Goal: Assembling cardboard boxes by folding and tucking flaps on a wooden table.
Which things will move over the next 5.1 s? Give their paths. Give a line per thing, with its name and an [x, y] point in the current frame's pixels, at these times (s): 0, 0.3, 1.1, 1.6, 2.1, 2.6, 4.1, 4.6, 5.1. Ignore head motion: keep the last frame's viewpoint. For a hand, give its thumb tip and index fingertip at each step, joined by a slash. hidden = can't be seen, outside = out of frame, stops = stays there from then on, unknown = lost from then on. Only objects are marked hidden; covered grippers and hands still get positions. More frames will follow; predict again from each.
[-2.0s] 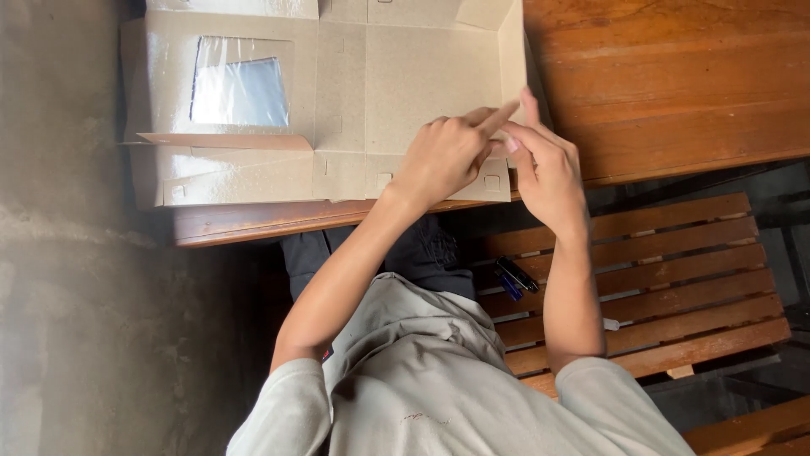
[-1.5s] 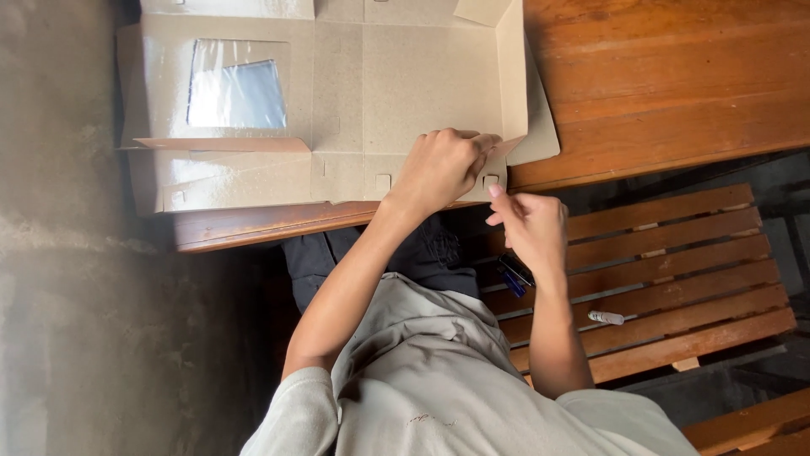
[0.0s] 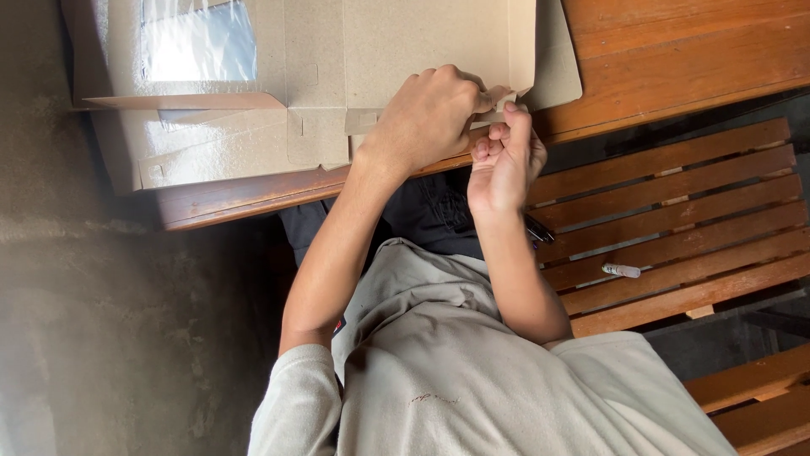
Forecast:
brown cardboard box with window lid: [323, 57] [322, 61] [315, 53] [329, 62] [443, 135] [599, 107] [425, 62] [428, 64] [452, 62]
left hand: [467, 116]/[479, 111] [467, 113]/[492, 104] [479, 110]/[476, 109] [527, 142]/[520, 140] [556, 297]/[571, 299] [448, 199]/[461, 195] [299, 150]/[313, 137] [309, 165]/[323, 148] [305, 178]/[337, 145]
right hand: [507, 108]/[504, 115] [521, 107]/[494, 119] [514, 87]/[502, 128] [587, 1]/outside [685, 196]/[683, 173] [770, 260]/[761, 274] [338, 140]/[349, 129] [339, 175]/[348, 189] [348, 158]/[334, 175]

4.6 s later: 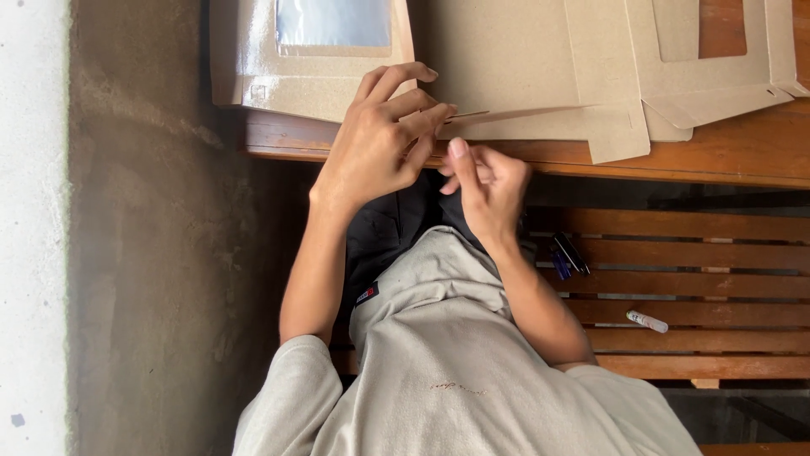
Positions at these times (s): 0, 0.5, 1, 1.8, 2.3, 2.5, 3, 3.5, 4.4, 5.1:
brown cardboard box with window lid: [601, 53] [617, 59] [608, 64] [619, 63] [622, 62] [620, 60] [623, 60] [616, 54] [554, 48] [581, 61]
left hand: [431, 122]/[450, 109] [418, 135]/[463, 111] [422, 117]/[450, 106] [432, 125]/[469, 103] [447, 128]/[469, 111] [438, 124]/[464, 112] [444, 147]/[461, 123] [452, 111]/[440, 113] [398, 131]/[398, 138] [362, 107]/[324, 54]
right hand: [453, 142]/[448, 160] [466, 128]/[435, 142] [451, 156]/[447, 161] [465, 127]/[469, 151] [462, 120]/[469, 144] [457, 124]/[452, 138] [463, 114]/[458, 134] [526, 129]/[485, 149] [602, 141]/[619, 126] [762, 36]/outside

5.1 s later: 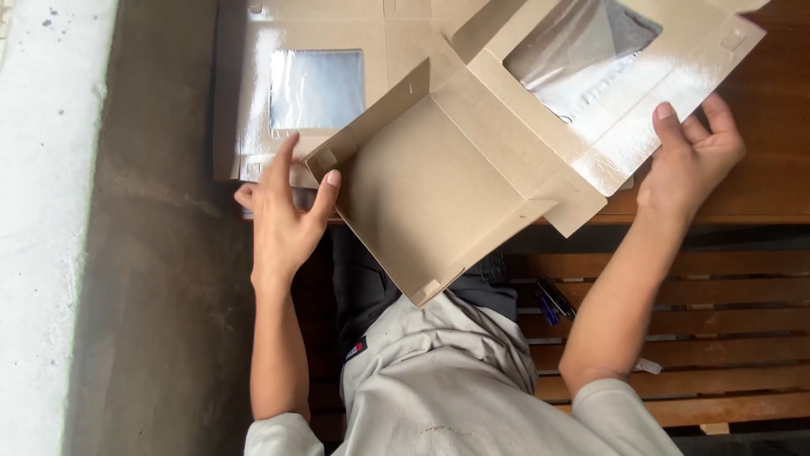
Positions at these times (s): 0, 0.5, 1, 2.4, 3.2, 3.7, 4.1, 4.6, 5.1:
brown cardboard box with window lid: [513, 133] [491, 99] [436, 107] [453, 96] [446, 88] [456, 90] [458, 91] stops
left hand: [336, 178]/[305, 138] [442, 254]/[412, 206] [493, 234]/[451, 166] [492, 143]/[477, 140] [518, 129]/[543, 136] [514, 132]/[550, 133] [512, 133]/[548, 132] [510, 138]/[548, 140] [512, 138]/[549, 142]

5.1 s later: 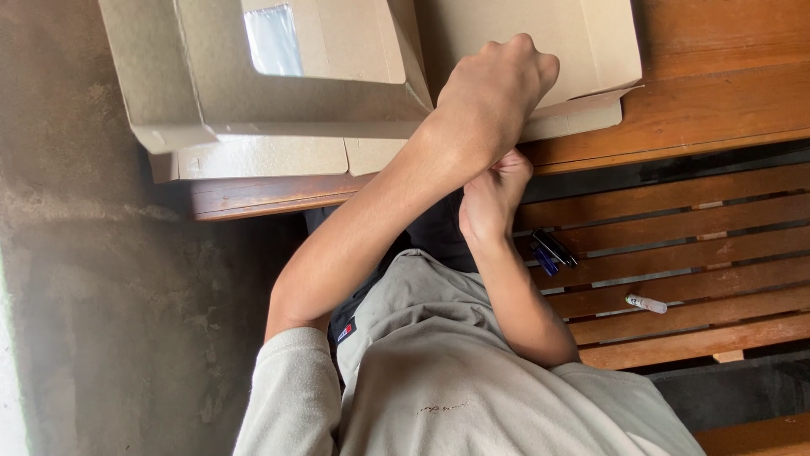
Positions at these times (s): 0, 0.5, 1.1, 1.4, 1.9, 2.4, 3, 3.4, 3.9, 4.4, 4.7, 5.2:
brown cardboard box with window lid: [408, 51] [403, 43] [396, 51] [406, 63] [495, 135] [488, 110] [548, 49] [543, 66] [493, 68] [496, 75] [491, 74] [474, 54]
left hand: [475, 95]/[518, 93] [514, 87]/[489, 81] [514, 109]/[476, 112] [437, 147]/[456, 150] [412, 245]/[406, 256] [403, 101]/[368, 115] [295, 142]/[340, 53] [389, 138]/[383, 124] [340, 141]/[351, 124] [437, 143]/[448, 143] [422, 156]/[440, 152] [452, 108]/[438, 53]
right hand: [467, 160]/[489, 181] [455, 142]/[460, 153] [470, 136]/[484, 148] [639, 150]/[595, 157] [752, 249]/[762, 116] [541, 304]/[663, 242] [370, 167]/[372, 143] [512, 170]/[507, 195] [537, 139]/[567, 149] [518, 134]/[522, 140] [525, 133]/[525, 140] [425, 160]/[436, 138]

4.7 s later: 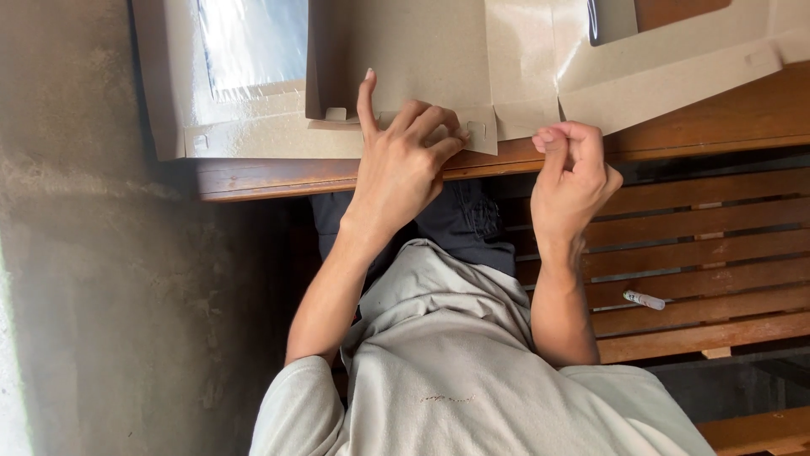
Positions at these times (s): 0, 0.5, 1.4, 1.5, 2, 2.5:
brown cardboard box with window lid: [521, 61] [513, 37] [501, 48] stops
left hand: [442, 143]/[462, 140] [483, 94]/[472, 34] [461, 105]/[452, 123] [462, 112]/[464, 124] [454, 104]/[466, 110] [470, 134]/[474, 119]
right hand: [552, 124]/[551, 131] [454, 146]/[463, 124] [477, 143]/[472, 161] [475, 132]/[471, 146] [487, 125]/[490, 145] [479, 117]/[480, 131]

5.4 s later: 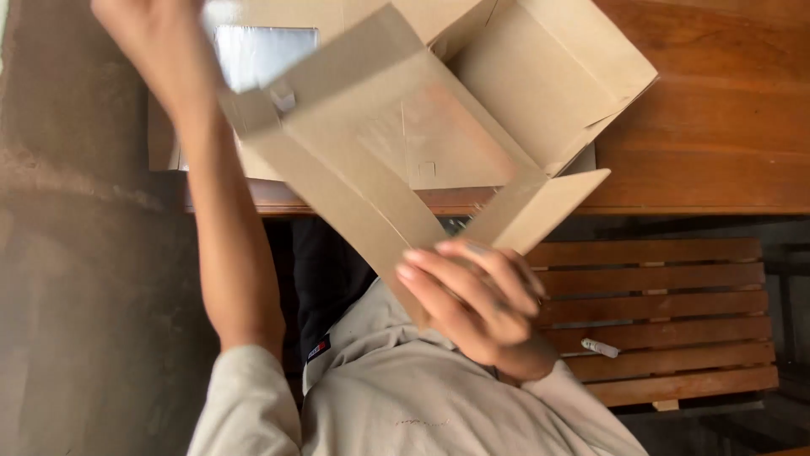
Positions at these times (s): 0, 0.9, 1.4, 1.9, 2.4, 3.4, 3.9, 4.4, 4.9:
brown cardboard box with window lid: [475, 127] [456, 114] [469, 114] [500, 118] [505, 119] [499, 114] [499, 105] [472, 155] [407, 113]
right hand: [417, 268]/[405, 268] [441, 189]/[422, 201] [449, 232]/[425, 238] [429, 225]/[436, 247] [423, 214]/[426, 235] [424, 195]/[420, 211] [489, 183]/[464, 151] [571, 242]/[540, 199] [682, 65]/[628, 37]

